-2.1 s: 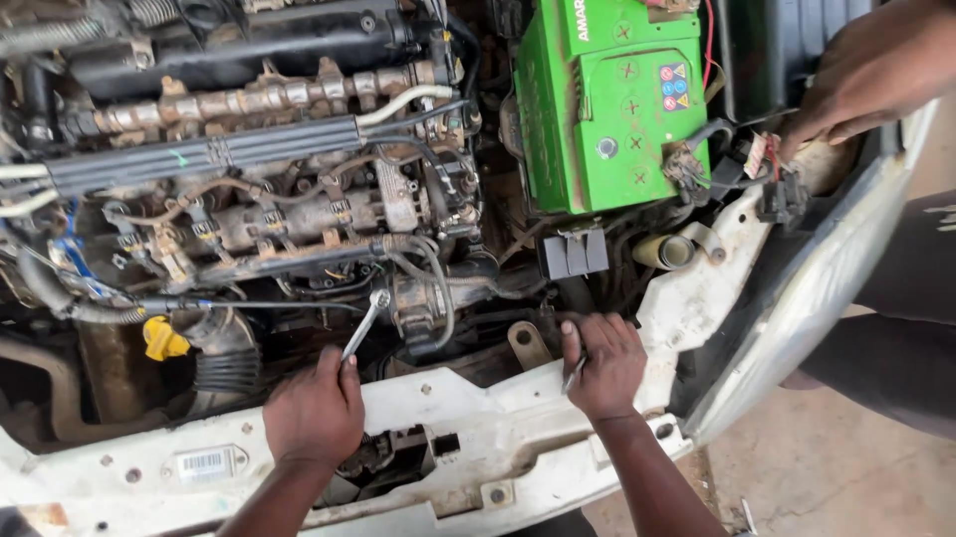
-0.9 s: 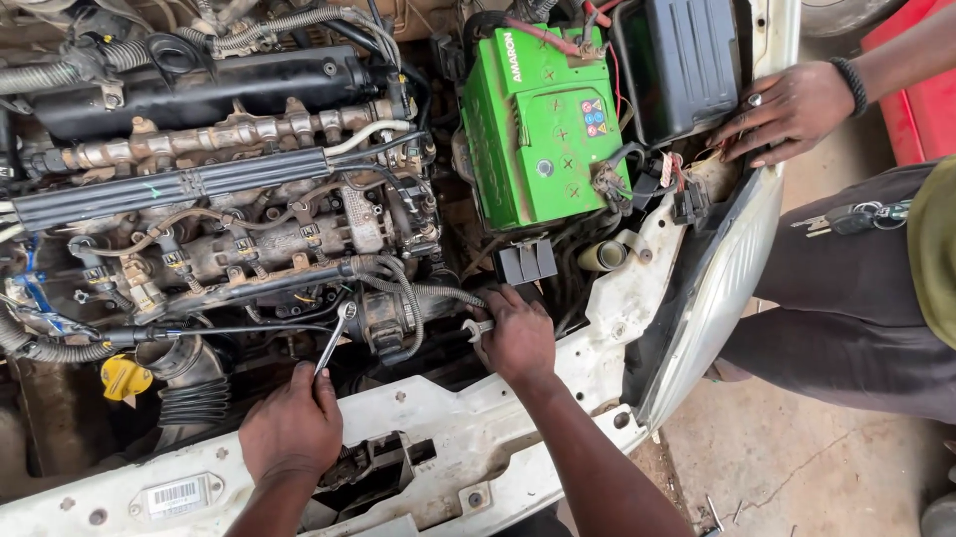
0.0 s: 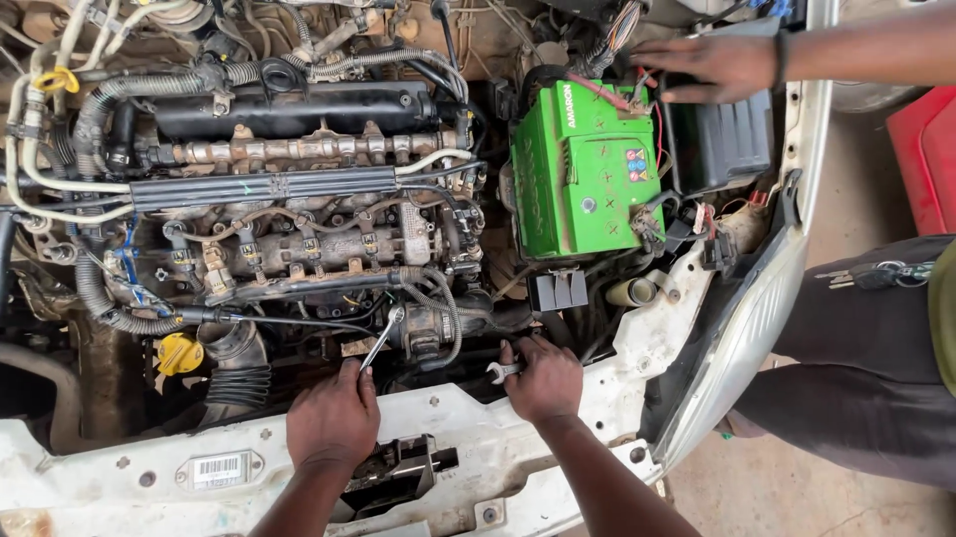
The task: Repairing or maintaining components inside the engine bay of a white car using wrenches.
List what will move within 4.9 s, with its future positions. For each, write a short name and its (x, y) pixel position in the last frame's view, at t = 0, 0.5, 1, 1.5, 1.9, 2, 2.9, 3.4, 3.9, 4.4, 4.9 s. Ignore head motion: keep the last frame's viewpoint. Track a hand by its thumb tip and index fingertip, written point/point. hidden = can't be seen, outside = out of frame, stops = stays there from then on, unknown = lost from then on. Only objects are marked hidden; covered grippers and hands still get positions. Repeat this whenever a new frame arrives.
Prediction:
shiny silver combination wrench: (372, 354) (374, 358) (372, 360) (374, 359) (377, 360) (377, 360) (376, 356) (375, 358) (372, 359) (370, 359) (307, 366)
left hand: (365, 372)/(356, 381) (367, 377)/(355, 380) (367, 376)/(356, 373) (367, 377)/(357, 382) (369, 377)/(359, 380) (371, 377)/(358, 378) (368, 376)/(357, 370) (369, 377)/(357, 373) (366, 377)/(358, 375) (364, 375)/(358, 377) (315, 372)/(326, 372)

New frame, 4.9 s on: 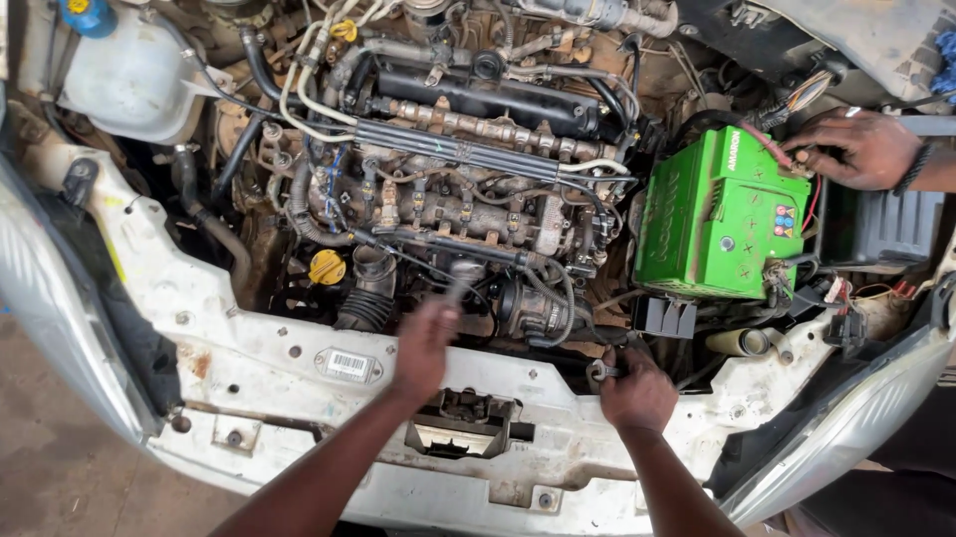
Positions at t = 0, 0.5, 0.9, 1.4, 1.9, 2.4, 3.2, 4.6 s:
shiny silver combination wrench: (447, 303) (400, 192) (433, 171) (472, 147) (519, 222) (526, 230) (523, 233) (478, 147)
dull steel wrench: (615, 373) (622, 370) (642, 362) (651, 201) (667, 197) (651, 159) (625, 179) (594, 175)
left hand: (454, 309)/(458, 314) (408, 203)/(399, 193) (460, 148)/(466, 156) (471, 159)/(471, 141) (515, 225)/(518, 212) (520, 237)/(523, 224) (518, 238)/(520, 227) (474, 174)/(468, 136)
right hand: (610, 356)/(621, 356) (615, 361)/(625, 354) (634, 327)/(628, 343) (629, 196)/(640, 184) (655, 193)/(668, 175) (654, 168)/(670, 148) (638, 192)/(642, 178) (600, 190)/(611, 175)

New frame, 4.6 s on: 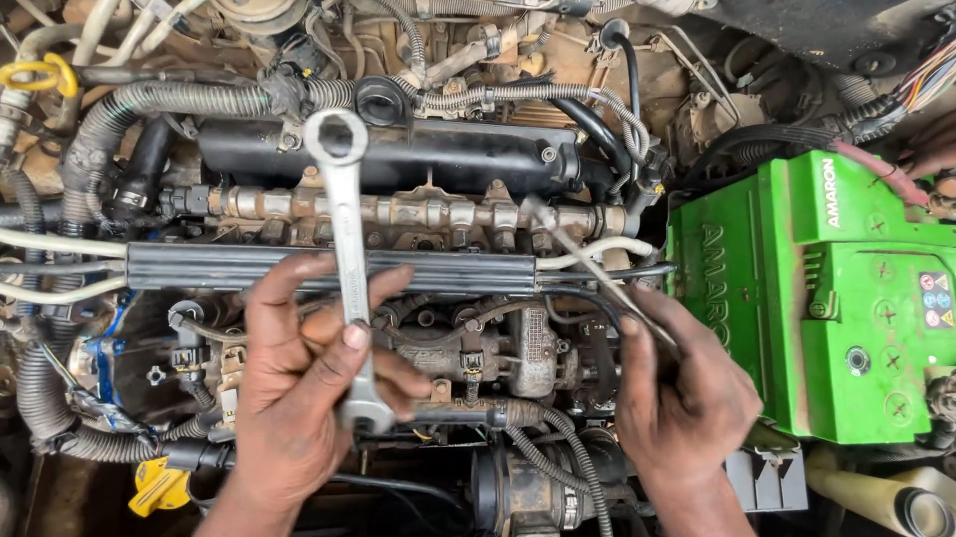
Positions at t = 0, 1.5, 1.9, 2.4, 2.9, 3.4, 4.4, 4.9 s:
shiny silver combination wrench: (351, 272) (373, 258) (388, 259) (385, 258) (390, 261) (397, 256) (491, 282) (482, 274)
dull steel wrench: (605, 280) (620, 285) (608, 271) (620, 273) (626, 272) (593, 271) (617, 312) (630, 296)
left hand: (350, 335)/(324, 252) (352, 298)/(326, 272) (355, 304)/(339, 283) (360, 306)/(357, 286) (361, 304)/(358, 280) (359, 310)/(355, 284) (421, 365)/(443, 342) (426, 360)/(448, 343)
right hand: (624, 310)/(641, 281) (630, 305)/(648, 287) (625, 300)/(634, 286) (626, 302)/(635, 274) (612, 294)/(627, 264) (627, 297)/(641, 272) (629, 323)/(638, 292) (649, 331)/(657, 298)

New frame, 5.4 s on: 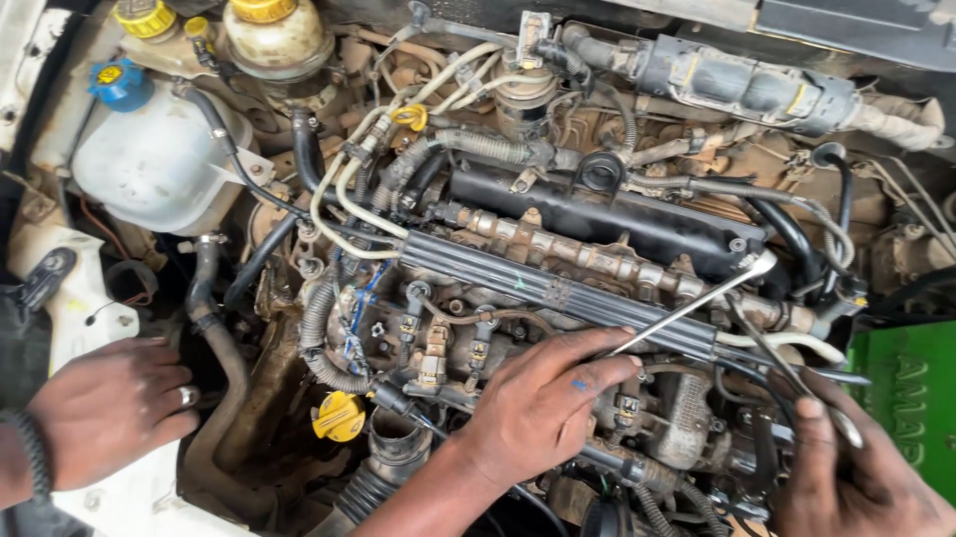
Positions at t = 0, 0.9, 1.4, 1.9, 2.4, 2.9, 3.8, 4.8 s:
shiny silver combination wrench: (665, 321) (671, 331) (703, 339) (824, 382) outside outside outside outside
dull steel wrench: (792, 373) (803, 382) (833, 440) outside outside outside outside outside
left hand: (592, 380)/(632, 364) (614, 392)/(643, 374) (624, 393)/(658, 387) (207, 426)/(196, 471) outside outside/(405, 527) outside/(406, 522) outside/(410, 535)
right hand: (808, 405)/(813, 389) (824, 429)/(824, 405) unknown

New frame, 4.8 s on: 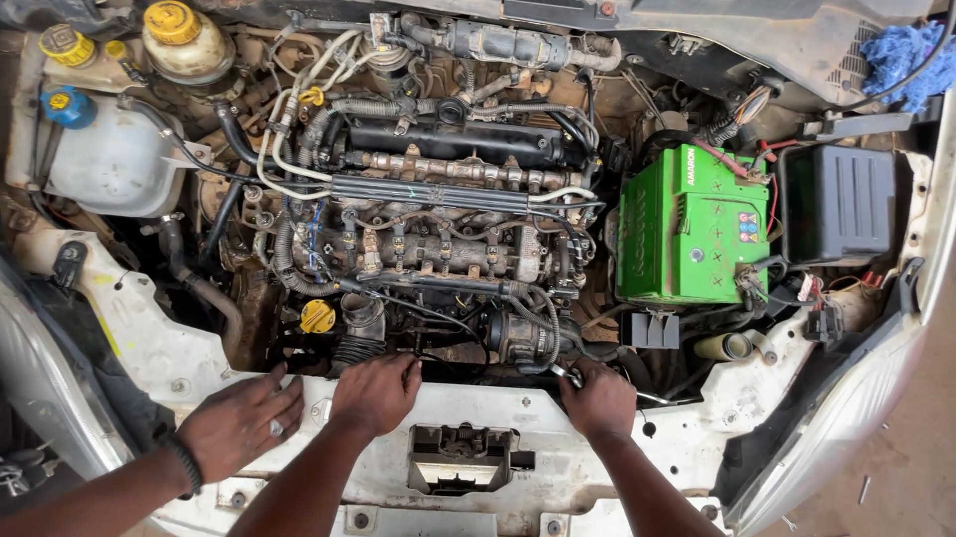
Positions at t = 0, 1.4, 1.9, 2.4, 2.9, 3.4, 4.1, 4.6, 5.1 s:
shiny silver combination wrench: (605, 388) (610, 391) (613, 391) (613, 381) (617, 394) (618, 402) (627, 374) (728, 218) (725, 218)
dull steel wrench: (614, 391) (618, 395) (622, 396) (622, 386) (626, 398) (626, 406) (634, 381) (737, 219) (734, 218)
left hand: (417, 366)/(409, 364) (418, 370)/(408, 368) (421, 368)/(411, 366) (421, 366)/(410, 359) (424, 371)/(420, 362) (460, 391)/(443, 380) (441, 378)/(418, 372) (487, 382)/(469, 380) (476, 367)/(442, 359)
right hand: (561, 378)/(576, 370) (561, 377)/(577, 373) (564, 378)/(580, 374) (564, 374)/(578, 373) (570, 382)/(586, 381) (576, 384)/(587, 387) (581, 381)/(598, 374) (670, 234)/(682, 222) (669, 230)/(686, 223)

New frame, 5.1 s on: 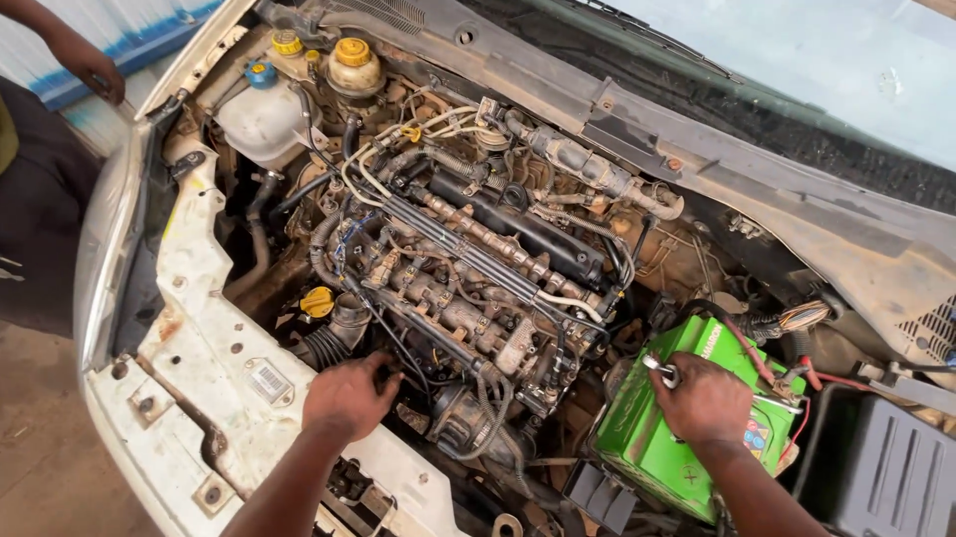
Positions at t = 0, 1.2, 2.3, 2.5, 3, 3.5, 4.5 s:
shiny silver combination wrench: (714, 388) (701, 398) (682, 392) (695, 406) (624, 459) (532, 528) (157, 355)
dull steel wrench: (723, 392) (709, 402) (691, 397) (706, 411) (638, 477) outside (141, 373)
left hand: (401, 380)/(384, 362) (408, 374)/(394, 322) (364, 403)/(351, 386) (376, 393)/(366, 355) unknown
right hand: (651, 369)/(673, 374) (648, 378)/(666, 377) (640, 379)/(660, 373) (633, 395)/(662, 396) unknown

